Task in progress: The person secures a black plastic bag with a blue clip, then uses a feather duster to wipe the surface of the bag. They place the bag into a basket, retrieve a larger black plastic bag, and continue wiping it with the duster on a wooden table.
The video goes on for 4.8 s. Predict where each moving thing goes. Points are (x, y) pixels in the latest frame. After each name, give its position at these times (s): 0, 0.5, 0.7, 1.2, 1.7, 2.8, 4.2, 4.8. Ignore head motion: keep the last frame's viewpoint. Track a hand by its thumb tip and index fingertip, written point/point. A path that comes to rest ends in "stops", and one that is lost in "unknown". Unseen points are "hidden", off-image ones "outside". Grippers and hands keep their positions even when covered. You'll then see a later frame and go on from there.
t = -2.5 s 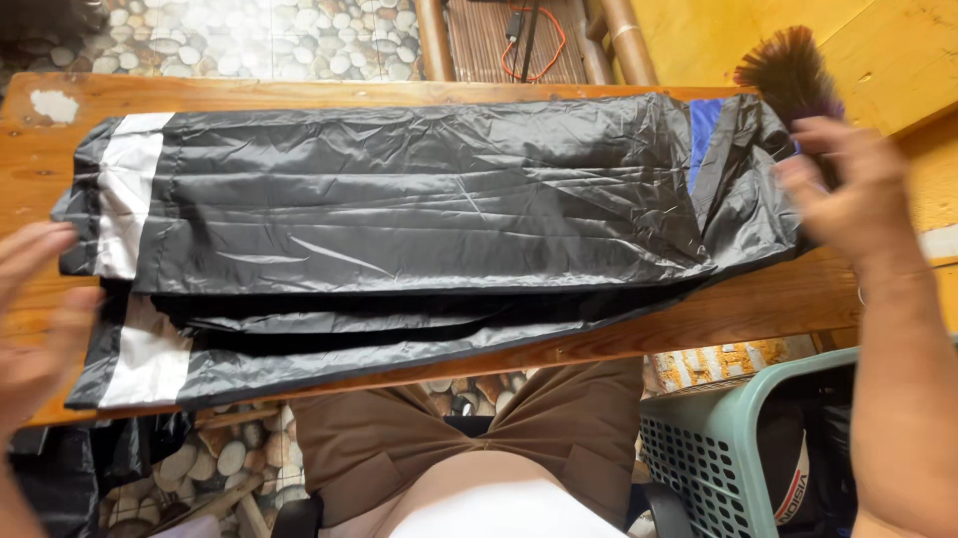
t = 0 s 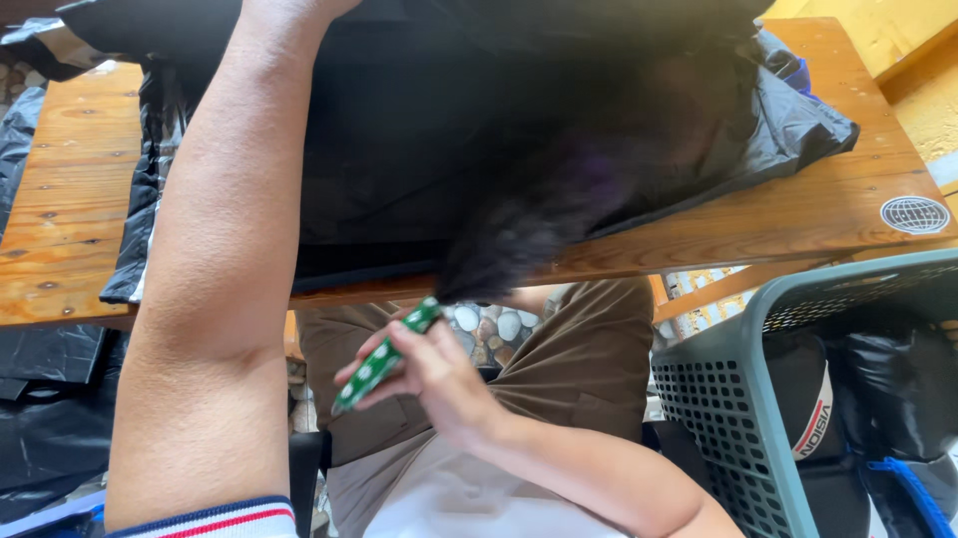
black plastic raincoat with silver stripe and blue patch: hidden hidden hidden (452, 135) (424, 132) (441, 131) (455, 138) (425, 147)
feather duster with green handle: (501, 247) (502, 217) (440, 218) (780, 188) (814, 120) (460, 128) (260, 207) (735, 128)
right hand: (392, 323)/(381, 340) (468, 310)/(451, 343) (527, 288)/(505, 296) (716, 238)/(685, 241) (739, 215)/(767, 186) (498, 260)/(514, 208) (337, 307)/(324, 260) (706, 190)/(723, 166)

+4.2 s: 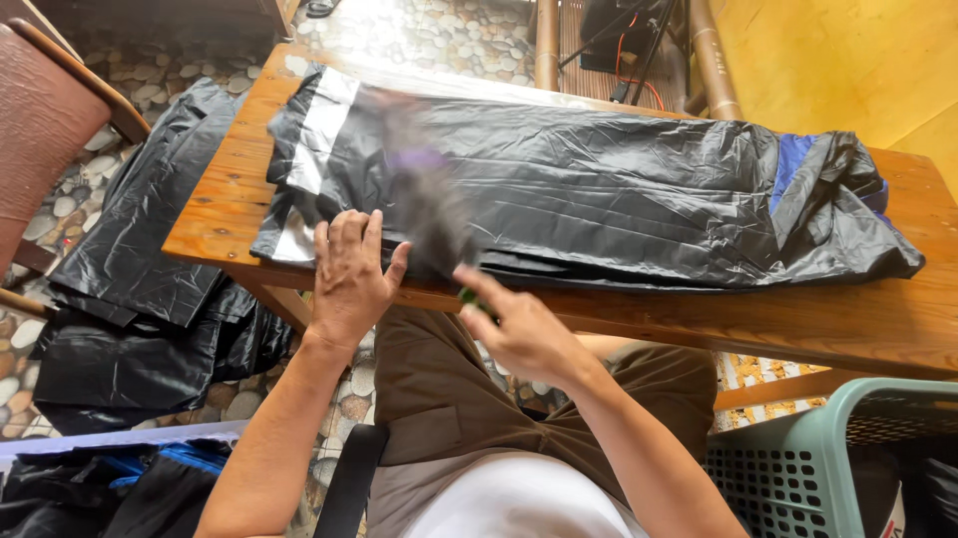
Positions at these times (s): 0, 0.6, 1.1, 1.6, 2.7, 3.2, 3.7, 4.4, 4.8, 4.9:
black plastic raincoat with silver stripe and blue patch: (569, 194) (547, 196) (557, 194) (552, 193) (568, 190) (549, 207) (534, 214) (553, 187) stops
feather duster with green handle: (431, 212) (900, 224) outside (915, 202) stops
left hand: (404, 246)/(376, 223) (404, 243)/(386, 214) (488, 297)/(491, 223) (486, 281)/(509, 232) (361, 276)/(378, 212) (259, 295)/(201, 194) (233, 225)/(281, 195) (400, 248)/(406, 180) (481, 248)/(513, 194) (503, 232)/(530, 183)
right hand: (472, 310)/(461, 269) (811, 286)/(827, 269) (955, 261)/outside (945, 283)/outside (737, 275)/(683, 243) (760, 283)/(715, 251) (763, 285)/(727, 261) (668, 282)/(661, 223) (674, 244)/(667, 224) (682, 228)/(674, 213)

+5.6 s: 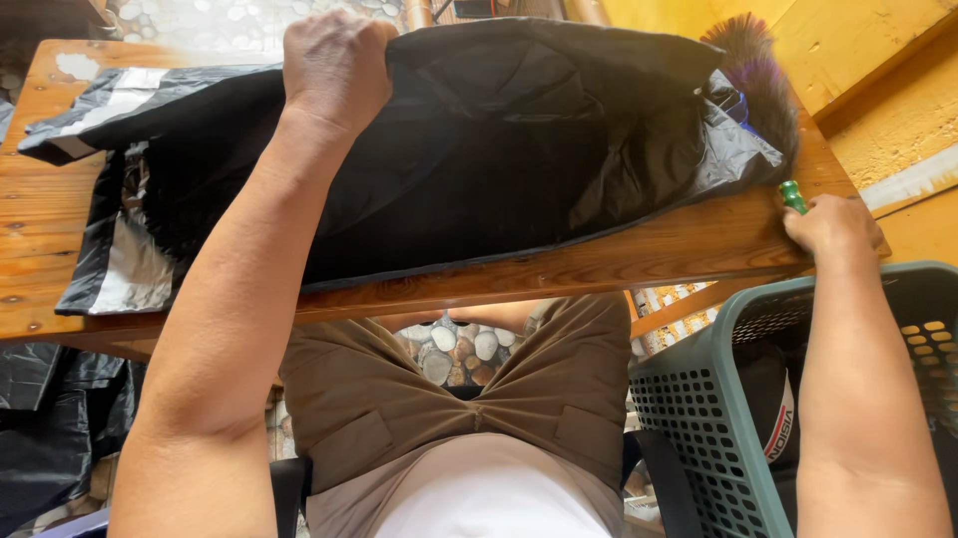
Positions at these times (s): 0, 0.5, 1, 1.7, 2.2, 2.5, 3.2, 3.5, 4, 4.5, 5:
black plastic raincoat with silver stripe and blue patch: (427, 157) (422, 147) (473, 118) (435, 139) (424, 148) (407, 137) (430, 137) (401, 144) (412, 147) (406, 145) (399, 149)
feather duster with green handle: (766, 112) (842, 77) (400, 204) (731, 191) (553, 276) (440, 303) (442, 310) (593, 223) (343, 249) (297, 186) (236, 113)
left hand: (354, 60)/(377, 70) (360, 55)/(386, 50) (375, 17)/(366, 28) (377, 9)/outside (372, 20)/(394, 2) (381, 39)/(400, 35) (417, 181)/(408, 145) (363, 202)/(366, 185) (367, 242)/(357, 227) (333, 252)/(322, 229) (348, 300)/(327, 270)
right hand: (788, 206)/(814, 208) (793, 98)/(764, 109) (565, 376)/(533, 385) (686, 267)/(678, 284) (473, 373)/(464, 370) (416, 419)/(397, 403) (531, 436)/(513, 384) (710, 424)/(700, 404) (475, 318)/(461, 269) (444, 288)/(429, 229) (372, 237)/(395, 213)

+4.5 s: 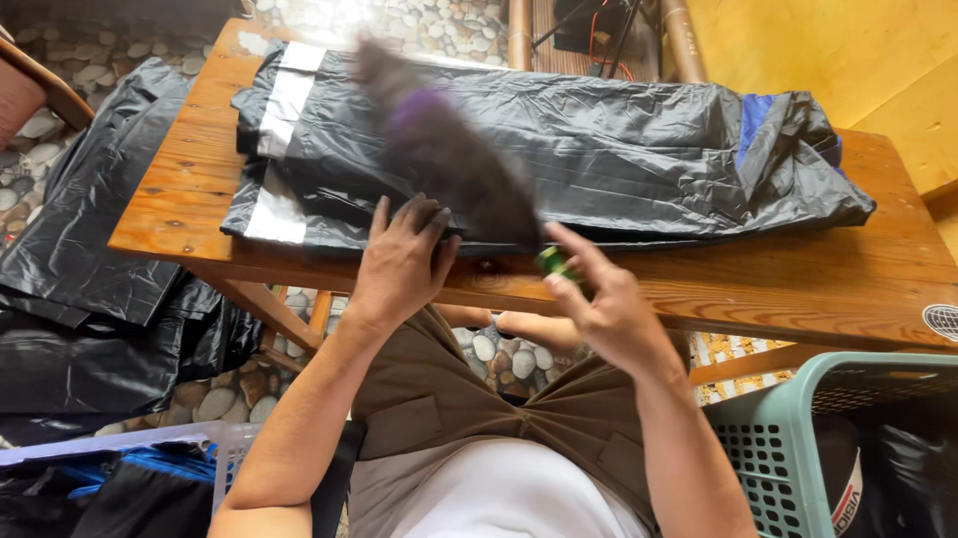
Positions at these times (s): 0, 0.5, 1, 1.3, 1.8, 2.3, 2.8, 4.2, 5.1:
black plastic raincoat with silver stripe and blue patch: (539, 157) (534, 159) (526, 159) (532, 155) (517, 157) (517, 166) (537, 168) (521, 176) (530, 174)
feather duster with green handle: (464, 172) (414, 105) (337, 124) (318, 153) (587, 137) (787, 206) (481, 210) (915, 202) (913, 204)
left hand: (453, 239)/(446, 217) (458, 284)/(443, 254) (454, 282)/(430, 239) (449, 259)/(425, 215) (432, 241)/(422, 212) (432, 236)/(420, 218) (427, 236)/(416, 215) (445, 243)/(424, 216) (464, 259)/(487, 213)
right hand: (556, 289)/(550, 233) (485, 233)/(510, 216) (477, 215)/(483, 202) (455, 239)/(480, 225) (524, 302)/(552, 227) (771, 274)/(774, 259) (571, 295)/(555, 263) (919, 278)/outside (942, 291)/outside

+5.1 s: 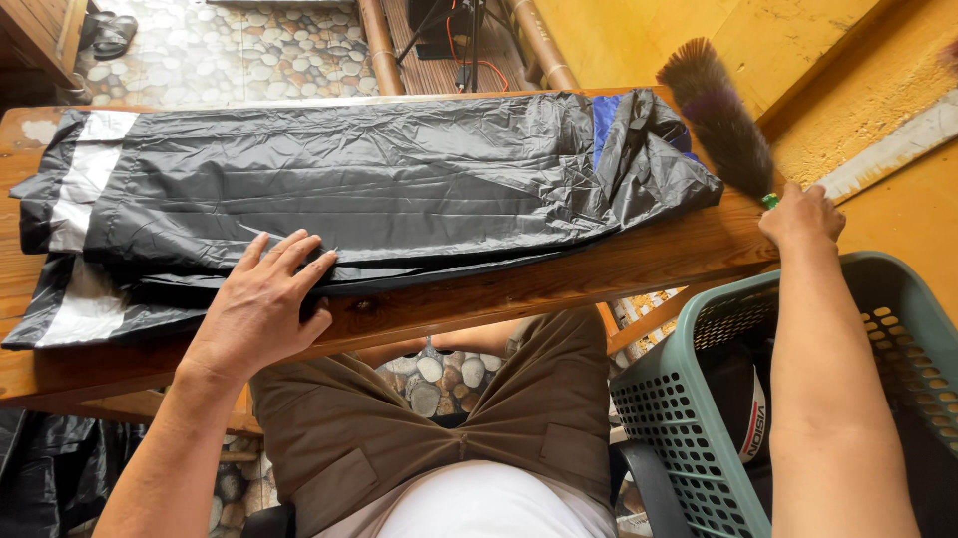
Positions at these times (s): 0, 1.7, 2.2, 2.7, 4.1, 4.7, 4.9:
black plastic raincoat with silver stripe and blue patch: (367, 202) (358, 198) (362, 179) (366, 172) (405, 183) stops
feather duster with green handle: (733, 138) (683, 80) stops
left hand: (323, 306)/(333, 253) (37, 322)/outside (103, 273)/(78, 196) (135, 222)/(116, 216) (113, 203)/(109, 203) (116, 195)/(109, 198) (108, 188)/(82, 192)
right hand: (773, 208)/(790, 191) (539, 205)/(540, 191) (537, 172)/(556, 184) (532, 151)/(554, 159) (645, 131)/(682, 140) (700, 120)/(697, 123) (677, 118)/(681, 129)

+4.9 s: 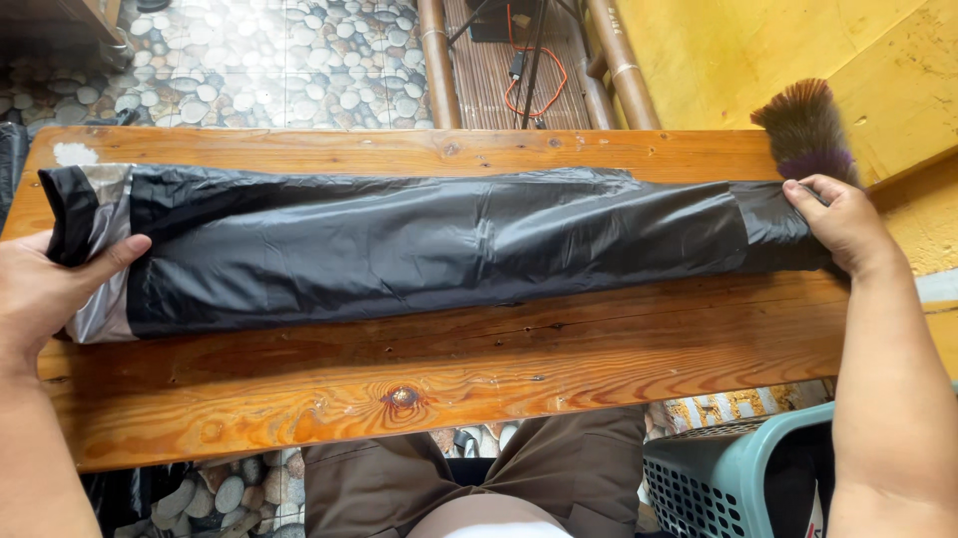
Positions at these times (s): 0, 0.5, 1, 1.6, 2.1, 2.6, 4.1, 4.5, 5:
black plastic raincoat with silver stripe and blue patch: (457, 247) (461, 240) (449, 238) (436, 237) (435, 239) (435, 245) (440, 234) (432, 234) (443, 233)
left hand: (144, 240)/(117, 239) (157, 241)/(141, 248) (119, 235)/(15, 179) (275, 237)/(256, 196) (276, 234)/(248, 194) (277, 235)/(247, 191) (237, 234)/(198, 198) (321, 232)/(303, 181) (266, 241)/(231, 200)
right hand: (783, 188)/(784, 199) (712, 162)/(730, 140) (549, 201)/(546, 171) (570, 179)/(571, 169) (611, 166)/(621, 170) (672, 175)/(706, 162) (400, 240)/(412, 190) stops

